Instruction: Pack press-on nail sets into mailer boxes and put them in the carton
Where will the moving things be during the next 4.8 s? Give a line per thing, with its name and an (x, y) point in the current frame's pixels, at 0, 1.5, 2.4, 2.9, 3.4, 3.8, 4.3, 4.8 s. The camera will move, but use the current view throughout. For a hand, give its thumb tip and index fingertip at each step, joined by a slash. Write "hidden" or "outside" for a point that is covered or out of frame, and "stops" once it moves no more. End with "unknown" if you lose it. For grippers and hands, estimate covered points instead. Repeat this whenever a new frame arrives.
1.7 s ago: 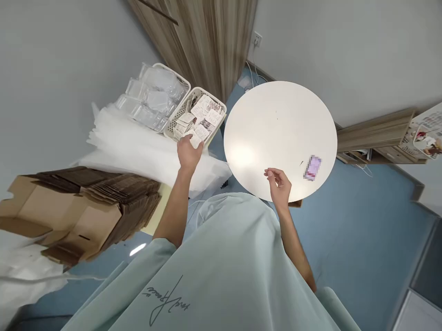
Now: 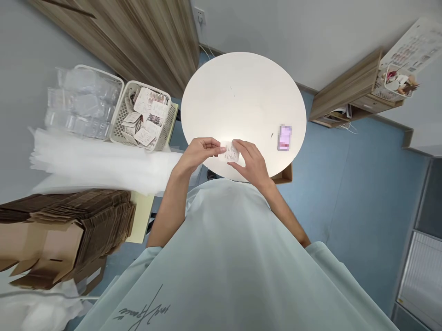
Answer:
press-on nail card: (231, 152) (240, 145) (234, 143) (238, 143) (242, 150) (241, 149) (237, 150) (234, 155)
left hand: (230, 150)/(221, 149) (239, 133)/(237, 133) (235, 137)/(230, 126) (232, 138)/(228, 130) (240, 144)/(236, 138) (245, 150)/(237, 142) (234, 148)/(229, 145) (236, 153)/(229, 149)
right hand: (226, 162)/(228, 144) (252, 149)/(250, 157) (239, 151)/(237, 156) (246, 149)/(247, 155) (233, 161)/(239, 132) (234, 157)/(237, 131) (232, 157)/(235, 138) (234, 162)/(232, 142)

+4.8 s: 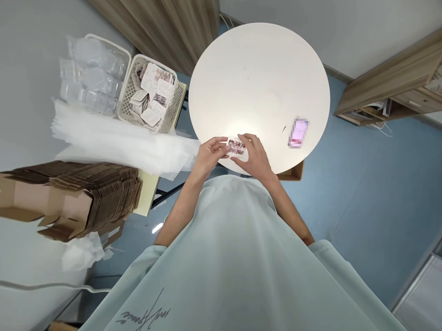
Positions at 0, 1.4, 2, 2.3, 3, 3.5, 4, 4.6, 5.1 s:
press-on nail card: (236, 147) (213, 143) stops
clear hinged plastic case: hidden hidden (90, 79) (95, 81) (166, 111) (220, 138) (229, 142) (222, 150) (216, 137)
left hand: (234, 147)/(229, 141) (154, 127)/(157, 121) (111, 82)/(99, 65) (118, 88)/(105, 70) (181, 124)/(170, 96) (221, 152)/(208, 110) (218, 136)/(221, 125) (218, 151)/(231, 144) (215, 143)/(216, 123)
right hand: (233, 155)/(233, 134) (196, 144)/(198, 128) (147, 122)/(153, 107) (150, 124)/(157, 110) (165, 122)/(182, 111) (225, 141)/(231, 139) (235, 148)/(236, 140) (230, 141)/(223, 135) (210, 148)/(221, 126)

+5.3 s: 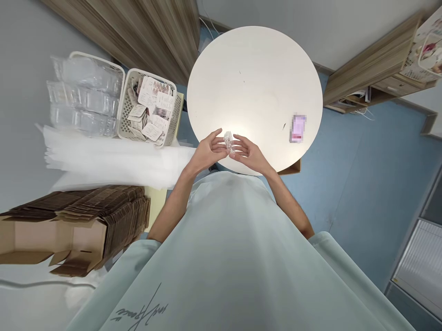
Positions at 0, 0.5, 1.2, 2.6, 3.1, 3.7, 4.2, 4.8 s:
press-on nail card: (218, 148) (218, 148) (218, 148) (221, 148) (235, 143) (241, 151) (241, 154) (240, 156)
clear hinged plastic case: (229, 143) (230, 148) (233, 140) (183, 157) (207, 147) (239, 141) (241, 142) (240, 146)
left hand: (231, 153)/(224, 128) (233, 157)/(227, 134) (221, 157)/(216, 134) (177, 161)/(170, 143) (204, 153)/(195, 134) (233, 146)/(226, 125) (235, 145)/(229, 126) (233, 149)/(228, 130)
right hand: (228, 155)/(229, 134) (233, 159)/(231, 140) (249, 127)/(242, 135) (225, 151)/(225, 147) (239, 143)/(243, 141) (244, 150)/(246, 146) (246, 151)/(245, 150) (247, 141)/(247, 136)

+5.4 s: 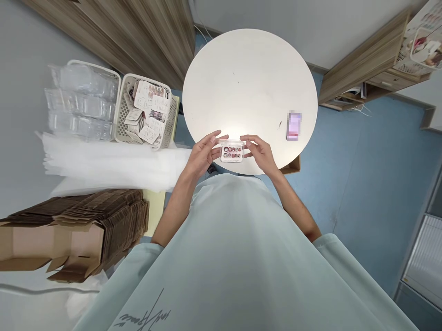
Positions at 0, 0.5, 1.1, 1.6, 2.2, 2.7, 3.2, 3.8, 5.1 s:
press-on nail card: (232, 153) (232, 149) (229, 141) (212, 144) (212, 147) (211, 147) (208, 145) stops
clear hinged plastic case: (232, 152) (232, 149) (229, 140) (212, 144) (211, 147) (210, 147) stops
white foam wrap sheet: hidden hidden hidden hidden hidden hidden hidden (117, 165) (140, 158)
left hand: (217, 136)/(222, 131) (225, 141)/(221, 128) (224, 149)/(219, 139) (209, 147)/(203, 144) (205, 152)/(206, 149) (203, 153)/(204, 148) (125, 129)/(126, 121) (92, 112)/(76, 106) (142, 154)/(150, 151)
right hand: (246, 141)/(239, 140) (235, 155)/(237, 148) (230, 148)/(235, 145) (216, 148)/(219, 146) (216, 152)/(215, 151) (213, 151)/(214, 150) (181, 138)/(188, 138) (162, 138)/(172, 138) (172, 148)/(181, 141)

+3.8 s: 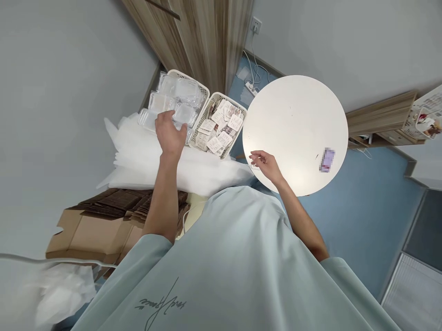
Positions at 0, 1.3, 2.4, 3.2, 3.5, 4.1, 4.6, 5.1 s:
press-on nail card: (256, 161) (256, 161) (256, 161) (256, 163) (266, 164) (276, 172) hidden hidden
clear hinged plastic case: (255, 164) (255, 164) (255, 164) (257, 163) (267, 164) (276, 172) hidden hidden
white foam wrap sheet: (190, 167) (233, 169) (297, 165) (282, 164) (281, 166) (286, 166) (279, 163) (276, 163)
left hand: (191, 120)/(177, 111) (232, 166)/(235, 163) (285, 165)/(276, 157) (250, 168)/(254, 159) (262, 171)/(262, 157) (269, 176)/(273, 166) (268, 169)/(266, 168) (266, 170)/(265, 171)
right hand: (250, 155)/(249, 155) (261, 167)/(257, 159) (305, 165)/(301, 169) (289, 168)/(289, 169) (289, 176)/(291, 173) (292, 176)/(290, 177) (273, 174)/(271, 175) (276, 174)/(275, 174)

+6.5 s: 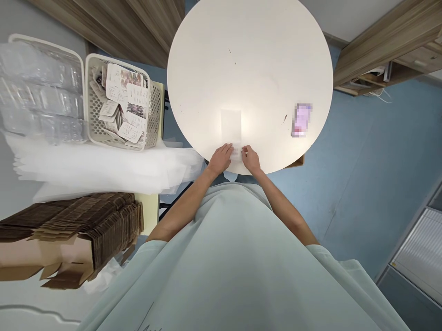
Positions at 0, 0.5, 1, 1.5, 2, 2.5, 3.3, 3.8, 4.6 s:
white foam wrap sheet: (232, 137) (230, 135) (230, 130) (230, 136) (229, 139) (225, 140) (204, 141) stops
left hand: (227, 160)/(235, 147) (230, 154)/(229, 145) (225, 141)/(220, 133) (229, 152)/(231, 140) (228, 142)/(223, 146) (225, 147)/(219, 145) (192, 152)/(195, 146) (172, 193)/(177, 189) (97, 250)/(103, 241)
right hand: (242, 152)/(240, 148) (239, 150)/(235, 144) (236, 139)/(239, 135) (237, 153)/(231, 143) (236, 138)/(237, 134) (232, 145)/(232, 138) (214, 149)/(215, 145) (200, 179)/(201, 175) (146, 242)/(149, 233)

